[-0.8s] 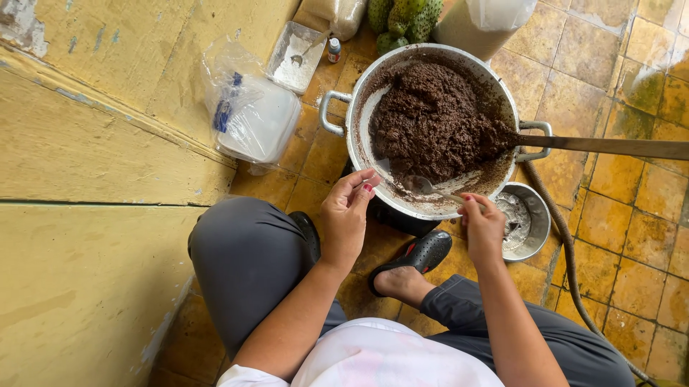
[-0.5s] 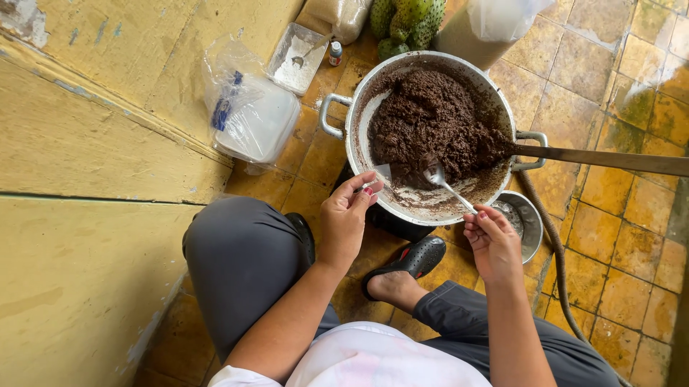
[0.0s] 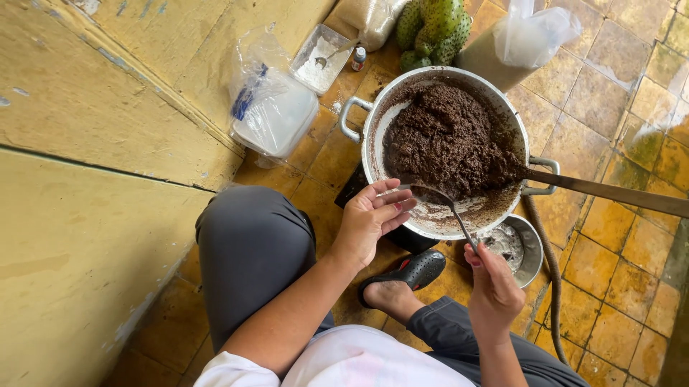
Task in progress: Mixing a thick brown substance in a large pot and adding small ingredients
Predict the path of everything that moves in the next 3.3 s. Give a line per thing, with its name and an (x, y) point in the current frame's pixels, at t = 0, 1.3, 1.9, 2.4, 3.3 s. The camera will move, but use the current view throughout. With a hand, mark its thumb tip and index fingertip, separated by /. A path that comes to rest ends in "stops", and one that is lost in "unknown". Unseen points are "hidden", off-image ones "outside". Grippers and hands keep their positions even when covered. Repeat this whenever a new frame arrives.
metal spoon: (458, 217) (467, 230) hidden hidden hidden
small clear plastic wrapper: (401, 191) (411, 200) (415, 199) (429, 225) (423, 228)
left hand: (398, 207)/(398, 183) (406, 214)/(405, 182) (401, 213)/(401, 179) (412, 227)/(420, 198) (411, 227)/(425, 210)
right hand: (471, 263)/(478, 247) (483, 266)/(481, 263) (485, 241)/(483, 227) (458, 229)/(446, 218) (450, 245)/(434, 229)

